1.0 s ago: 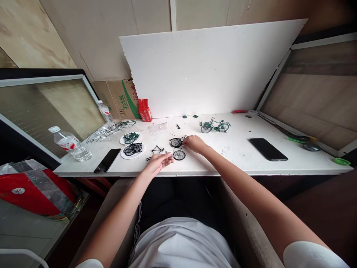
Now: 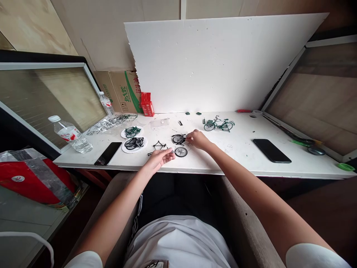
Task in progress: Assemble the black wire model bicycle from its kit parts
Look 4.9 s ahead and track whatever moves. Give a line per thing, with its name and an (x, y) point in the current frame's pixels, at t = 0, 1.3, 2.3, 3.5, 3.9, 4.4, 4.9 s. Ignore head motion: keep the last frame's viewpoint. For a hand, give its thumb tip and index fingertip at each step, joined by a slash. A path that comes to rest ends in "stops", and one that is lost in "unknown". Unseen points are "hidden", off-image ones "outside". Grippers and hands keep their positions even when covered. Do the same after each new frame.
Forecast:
right hand: (187, 139)/(186, 141) (186, 144)/(181, 144) (184, 142)/(184, 143) (177, 144)/(177, 145) (177, 145)/(177, 146) (178, 144)/(179, 148) (177, 147)/(177, 149)

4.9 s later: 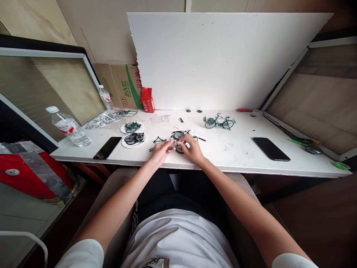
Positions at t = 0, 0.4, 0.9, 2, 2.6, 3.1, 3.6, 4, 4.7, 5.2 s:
left hand: (174, 141)/(173, 142) (174, 140)/(172, 142) (175, 143)/(176, 143) (177, 146)/(175, 141) (180, 149)/(177, 143) (179, 150)/(177, 143) (177, 149)/(175, 143) stops
right hand: (178, 142)/(179, 144) (177, 147)/(173, 146) (178, 145)/(176, 146) (181, 137)/(182, 142) (183, 135)/(185, 139) (183, 135)/(184, 140) (181, 138)/(181, 141) stops

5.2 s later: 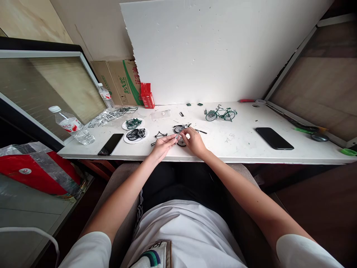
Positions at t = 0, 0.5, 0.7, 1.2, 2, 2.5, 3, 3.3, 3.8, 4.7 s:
right hand: (181, 133)/(181, 136) (179, 133)/(180, 138) (179, 133)/(181, 137) (181, 132)/(181, 132) (178, 136)/(179, 137) (177, 138)/(178, 140) stops

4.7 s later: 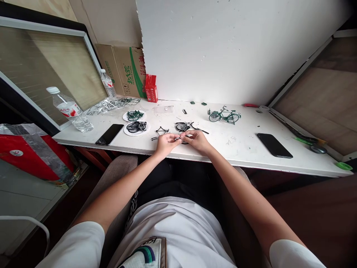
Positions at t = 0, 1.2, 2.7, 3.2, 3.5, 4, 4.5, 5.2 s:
small black screwdriver: (204, 131) (204, 131) (204, 131) (204, 131) (205, 131) (201, 121) (191, 128) (189, 130)
right hand: (181, 137)/(180, 137) (181, 137)/(180, 138) (184, 139)/(181, 139) (202, 128)/(201, 127) (205, 131)/(205, 132) (200, 120)/(200, 121) (191, 125)/(189, 127) (188, 127)/(188, 129)

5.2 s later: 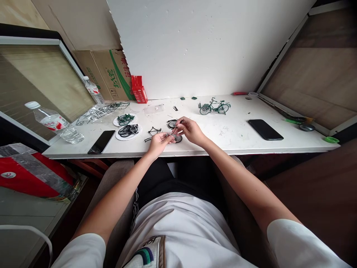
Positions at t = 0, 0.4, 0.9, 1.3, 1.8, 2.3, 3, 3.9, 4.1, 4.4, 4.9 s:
right hand: (177, 124)/(178, 126) (175, 127)/(176, 129) (178, 129)/(176, 129) (179, 133)/(175, 130) (174, 125)/(171, 124) (179, 127)/(169, 125) (172, 129)/(167, 127) (173, 129)/(167, 127) (173, 129)/(167, 127) (173, 129)/(167, 127) (172, 130)/(169, 130)

